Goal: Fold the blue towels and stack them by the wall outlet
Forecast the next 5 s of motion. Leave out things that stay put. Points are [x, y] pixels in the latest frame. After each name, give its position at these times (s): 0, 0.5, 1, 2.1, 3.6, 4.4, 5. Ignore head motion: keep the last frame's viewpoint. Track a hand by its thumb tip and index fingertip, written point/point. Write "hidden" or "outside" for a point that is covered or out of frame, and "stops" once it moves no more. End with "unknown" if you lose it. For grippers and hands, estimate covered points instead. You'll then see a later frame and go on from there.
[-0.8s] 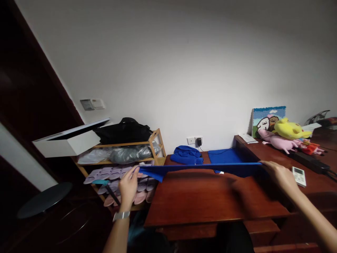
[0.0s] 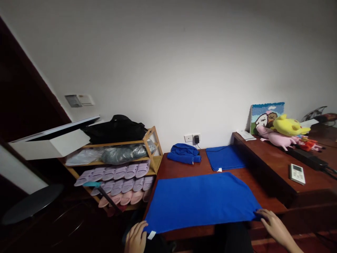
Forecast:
left hand: [144, 230]/[148, 224] [161, 189]/[163, 185] [163, 189]/[163, 182] [164, 185]/[163, 180] [164, 185]/[161, 179] [163, 185]/[162, 179] [183, 195]/[182, 186]
right hand: [260, 215]/[255, 211] [237, 174]/[239, 180] unknown

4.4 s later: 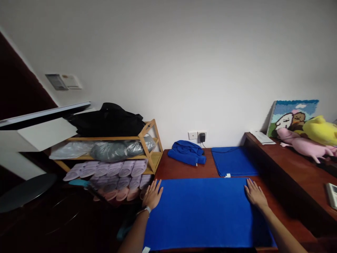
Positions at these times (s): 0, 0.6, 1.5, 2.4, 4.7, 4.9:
blue towel: [205, 212] [210, 211] [210, 211] [206, 211] [192, 210] [192, 213]
left hand: [162, 188]/[160, 180] [184, 204]/[183, 192] [164, 216]/[165, 203] [160, 218]/[161, 205] [237, 221]/[230, 220] [190, 229]/[187, 224]
right hand: [246, 187]/[247, 180] [190, 201]/[192, 189] [200, 217]/[201, 200] [257, 220]/[254, 202] [235, 169]/[231, 170] [201, 166]/[197, 164]

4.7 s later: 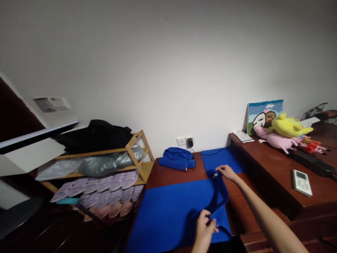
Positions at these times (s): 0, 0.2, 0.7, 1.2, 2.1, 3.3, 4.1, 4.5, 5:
blue towel: [179, 212] [178, 215] [163, 224] [165, 224] [159, 224] [189, 216] [186, 210] [183, 213] [185, 215]
left hand: [217, 215]/[212, 216] [173, 228]/[173, 226] outside unknown
right hand: [219, 168]/[216, 171] [187, 170]/[184, 169] [148, 194]/[145, 195] [148, 193]/[144, 192] [192, 171]/[191, 166] [201, 164]/[201, 164] [198, 218]/[199, 204] [199, 194]/[199, 184] [200, 191]/[202, 182]

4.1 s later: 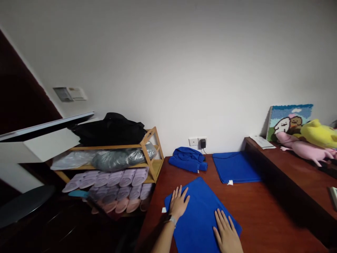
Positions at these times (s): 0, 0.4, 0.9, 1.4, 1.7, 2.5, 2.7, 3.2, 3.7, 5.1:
left hand: [188, 196]/[187, 187] [174, 222]/[168, 213] [188, 210]/[185, 198] [202, 199]/[202, 190] [208, 196]/[207, 186] [191, 192]/[190, 183] [213, 196]/[212, 186] [180, 195]/[175, 187] [210, 205]/[208, 192] [224, 226]/[220, 209]
right hand: [213, 227]/[213, 211] [214, 200]/[213, 189] [215, 197]/[216, 187] [213, 194]/[216, 185] [213, 194]/[216, 185] [212, 193]/[215, 183] [213, 193]/[215, 184] [213, 192]/[215, 183] [215, 202]/[216, 192] [221, 225]/[219, 210]

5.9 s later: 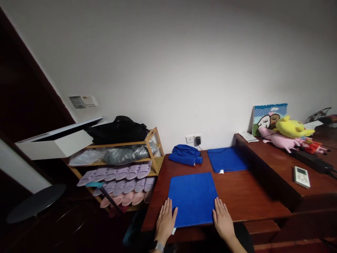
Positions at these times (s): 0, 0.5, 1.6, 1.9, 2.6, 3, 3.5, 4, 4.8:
blue towel: [193, 198] [191, 197] [189, 193] [187, 191] [189, 184] [190, 187] [188, 181] [188, 181] [180, 204]
stack of folded blue towels: [227, 160] [227, 160] [227, 160] [227, 160] [227, 160] [227, 160] [226, 158] [231, 175] [237, 182]
left hand: [178, 208]/[173, 197] [205, 206]/[202, 195] [204, 195]/[202, 185] [172, 197]/[171, 189] [203, 181]/[201, 174] [174, 183]/[172, 177] [176, 204]/[177, 193] [165, 204]/[168, 193] [150, 231]/[155, 226]
right hand: [212, 210]/[214, 200] [213, 210]/[214, 200] [210, 196]/[211, 188] [210, 194]/[212, 186] [206, 179]/[208, 173] unknown

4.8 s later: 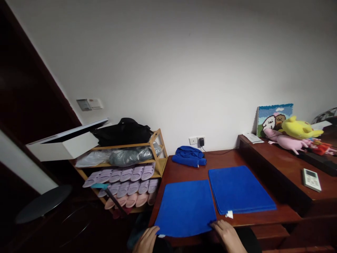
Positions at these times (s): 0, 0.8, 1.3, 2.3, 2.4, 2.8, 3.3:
blue towel: [186, 207] [249, 226] [242, 160] [245, 186] [245, 187] [249, 193] [244, 202]
left hand: [155, 234]/[160, 229] [196, 191]/[196, 189] [214, 168]/[217, 168] [220, 204]/[221, 202] [220, 201]/[218, 199] [225, 210]/[221, 205] [232, 219]/[228, 217]
right hand: [219, 230]/[208, 224] [263, 177]/[259, 177] [273, 161]/[268, 159] [267, 196]/[267, 195] [265, 196]/[266, 196] [273, 200]/[273, 205] [250, 214]/[240, 203]

